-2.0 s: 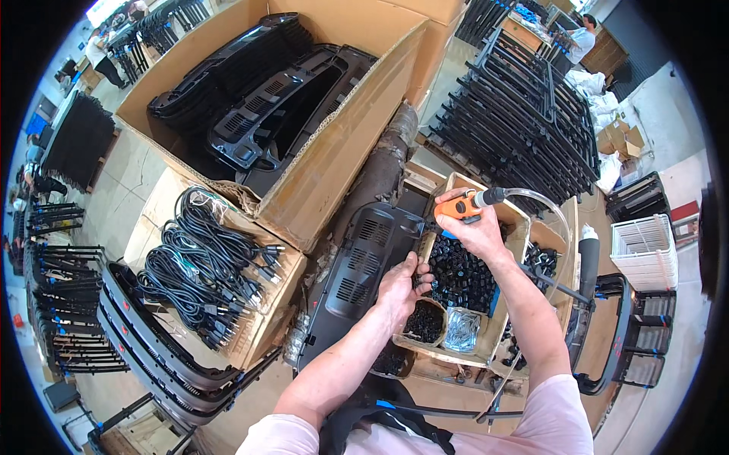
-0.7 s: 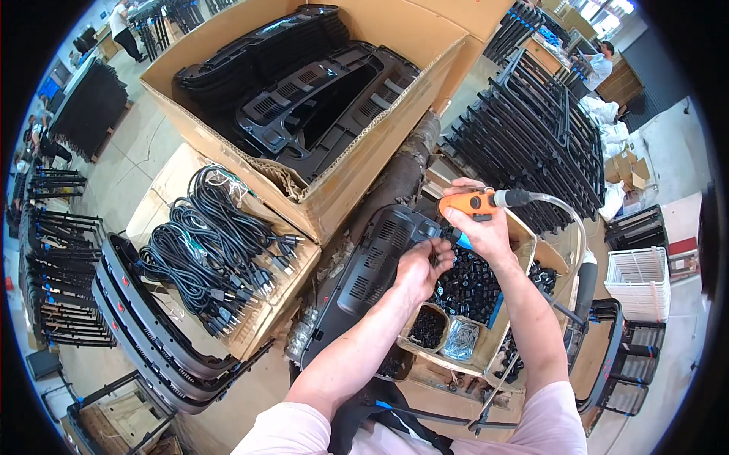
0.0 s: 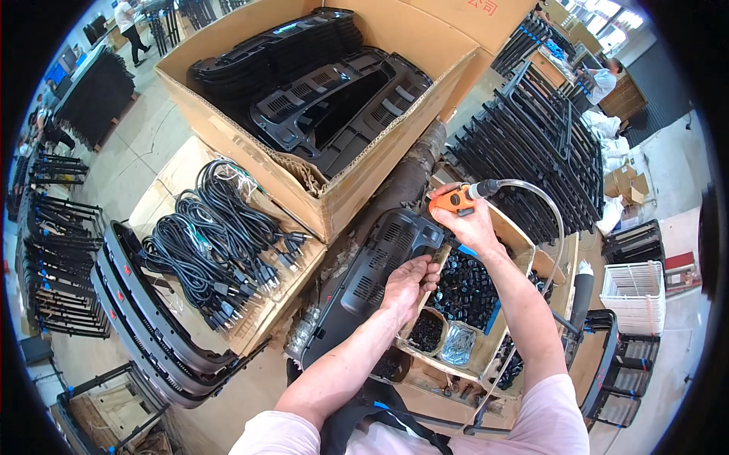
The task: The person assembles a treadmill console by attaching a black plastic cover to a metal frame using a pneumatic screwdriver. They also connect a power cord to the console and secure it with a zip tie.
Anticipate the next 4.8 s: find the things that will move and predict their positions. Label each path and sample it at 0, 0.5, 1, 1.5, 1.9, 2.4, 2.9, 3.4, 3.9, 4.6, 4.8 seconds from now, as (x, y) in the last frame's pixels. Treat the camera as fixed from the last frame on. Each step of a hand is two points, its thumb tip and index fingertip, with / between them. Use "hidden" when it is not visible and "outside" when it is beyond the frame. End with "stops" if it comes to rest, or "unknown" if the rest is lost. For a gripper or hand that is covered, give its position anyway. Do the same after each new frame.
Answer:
orange pneumatic screwdriver: (454, 200) (467, 227) (451, 232) (424, 212) (414, 209) (412, 203) (470, 269) (525, 398) (520, 379) (492, 308) (490, 302)
handful of small black screws: (421, 263) (409, 262) (398, 257) (410, 282) (405, 324) (379, 337) (365, 360) hidden hidden hidden hidden
left hand: (423, 259)/(431, 259) (397, 239)/(408, 242) (387, 233)/(398, 235) (399, 263)/(413, 266) (399, 304)/(411, 306) (373, 319)/(386, 323) (369, 345)/(381, 349) (401, 363)/(395, 360) (435, 298)/(432, 288) (426, 290)/(428, 284) (428, 292)/(425, 281)
right hand: (435, 215)/(439, 196) (443, 238)/(451, 205) (429, 245)/(434, 209) (403, 224)/(411, 193) (393, 224)/(398, 204) (392, 222)/(396, 200) (441, 274)/(457, 244) (510, 397)/(531, 375) (506, 377)/(520, 362) (476, 306)/(484, 301) (470, 314)/(473, 310)

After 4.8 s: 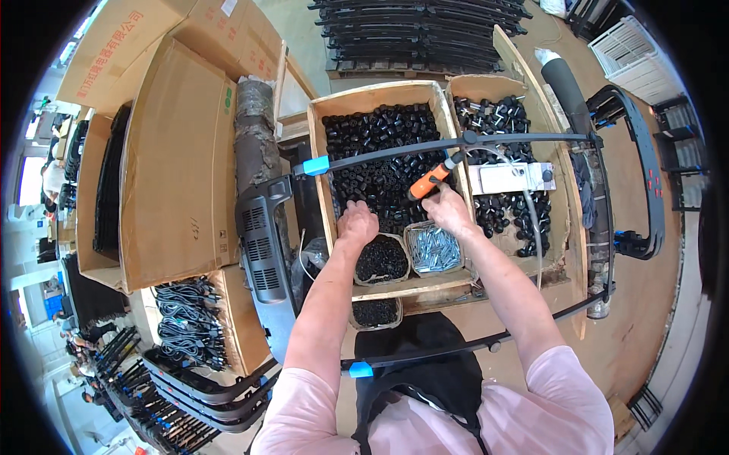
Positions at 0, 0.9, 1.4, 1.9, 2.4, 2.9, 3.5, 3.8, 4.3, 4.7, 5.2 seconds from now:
small black caster wheel: hidden hidden hidden (368, 318) (347, 330) hidden hidden hidden (309, 328) (302, 320) (294, 314)
left hand: (371, 214)/(362, 206) (373, 253)/(377, 243) (361, 306)/(365, 294) (359, 314)/(365, 306) (343, 325)/(355, 321) (307, 342)/(320, 341) (300, 362)/(307, 350) (295, 347)/(305, 337) (296, 327)/(310, 321) (296, 313)/(309, 312) (290, 304)/(304, 302)
right hand: (426, 206)/(430, 197) (441, 237)/(440, 234) (429, 235)/(434, 235) (379, 289)/(380, 289) (345, 333)/(345, 321) (300, 340)/(293, 326) (278, 329)/(268, 317) (286, 314)/(277, 303) (286, 320)/(284, 313) (300, 322)/(297, 315) (290, 325)/(276, 318)

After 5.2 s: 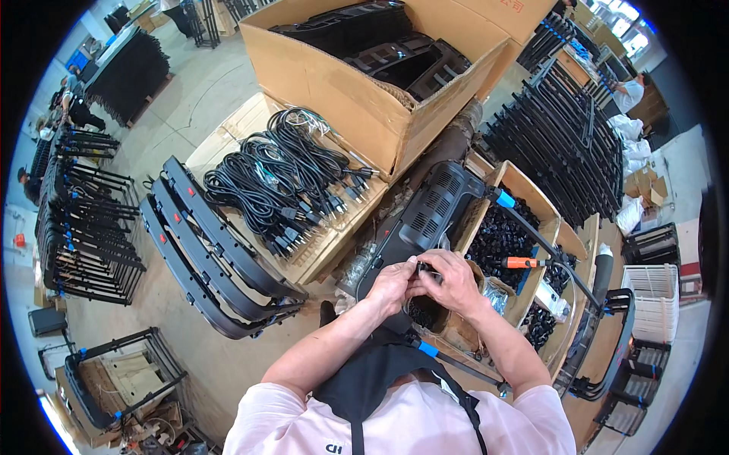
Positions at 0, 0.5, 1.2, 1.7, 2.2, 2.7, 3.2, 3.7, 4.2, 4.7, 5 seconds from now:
handful of small black screws: hidden hidden hidden hidden hidden hidden hidden hidden (466, 285) (461, 293) (454, 298)
left hand: (414, 259)/(425, 267) (417, 254)/(432, 262) (411, 274)/(422, 280) (425, 283)/(433, 288) (424, 289)/(433, 293) (427, 290)/(436, 293) (447, 298)/(451, 302) (446, 284)/(451, 289) (456, 266)/(470, 270) (465, 276)/(471, 280) (456, 295)/(456, 299)
right hand: (428, 273)/(425, 259) (443, 218)/(446, 208) (425, 191)/(427, 180) (425, 191)/(426, 185) (423, 188)/(423, 183) (473, 271)/(471, 267) (460, 301)/(450, 285) (460, 288)/(457, 283) (480, 291)/(477, 280) (495, 279)/(498, 275) (512, 255)/(515, 259)

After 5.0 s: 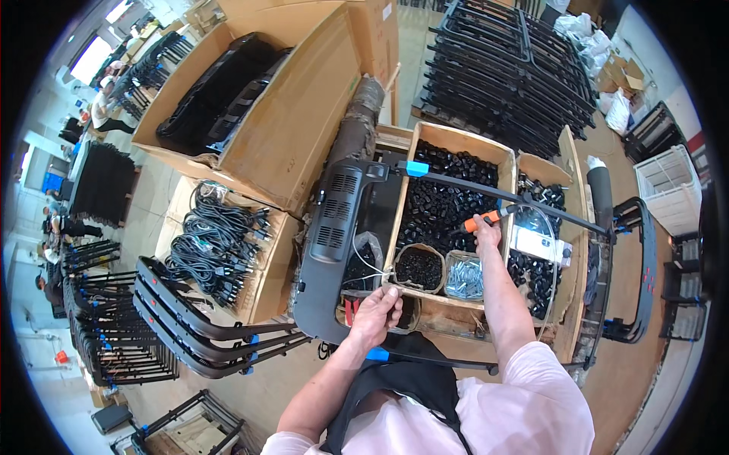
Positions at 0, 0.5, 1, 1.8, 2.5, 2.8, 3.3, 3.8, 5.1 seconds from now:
orange pneumatic screwdriver: (483, 220) (475, 221) (396, 276) (327, 234) (313, 178) (309, 178) (299, 164) (301, 166) (302, 197)
handful of small black screws: (396, 293) (385, 306) (364, 270) (354, 254) hidden hidden hidden hidden (352, 257)
left hand: (393, 291)/(397, 294) (379, 288)/(391, 289) (354, 247)/(368, 250) (345, 233)/(360, 230) (352, 247)/(360, 255) (347, 245)/(355, 251) (345, 242)/(356, 241) (335, 226)/(344, 233) (342, 234)/(356, 233)
right hand: (475, 215)/(483, 217) (458, 217)/(469, 210) (405, 267)/(421, 233) (353, 236)/(369, 205) (327, 183)/(338, 158) (325, 184)/(335, 159) (317, 174)/(321, 154) (317, 175)/(321, 156) (321, 201)/(334, 175)

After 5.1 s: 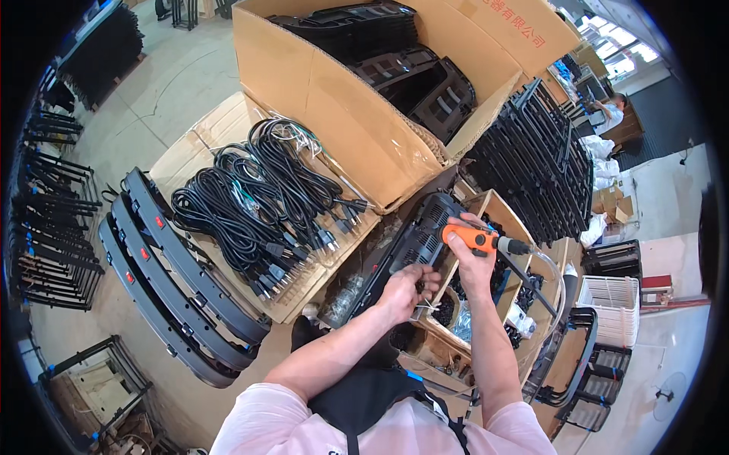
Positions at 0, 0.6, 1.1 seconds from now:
orange pneumatic screwdriver: (470, 238) (455, 221) (467, 303)
handful of small black screws: (419, 286) (403, 299) (390, 309)
left hand: (419, 261)/(430, 266) (412, 292)/(419, 297) (383, 287)/(399, 292)
right hand: (452, 237)/(465, 218) (432, 223)/(439, 208) (445, 306)/(456, 276)

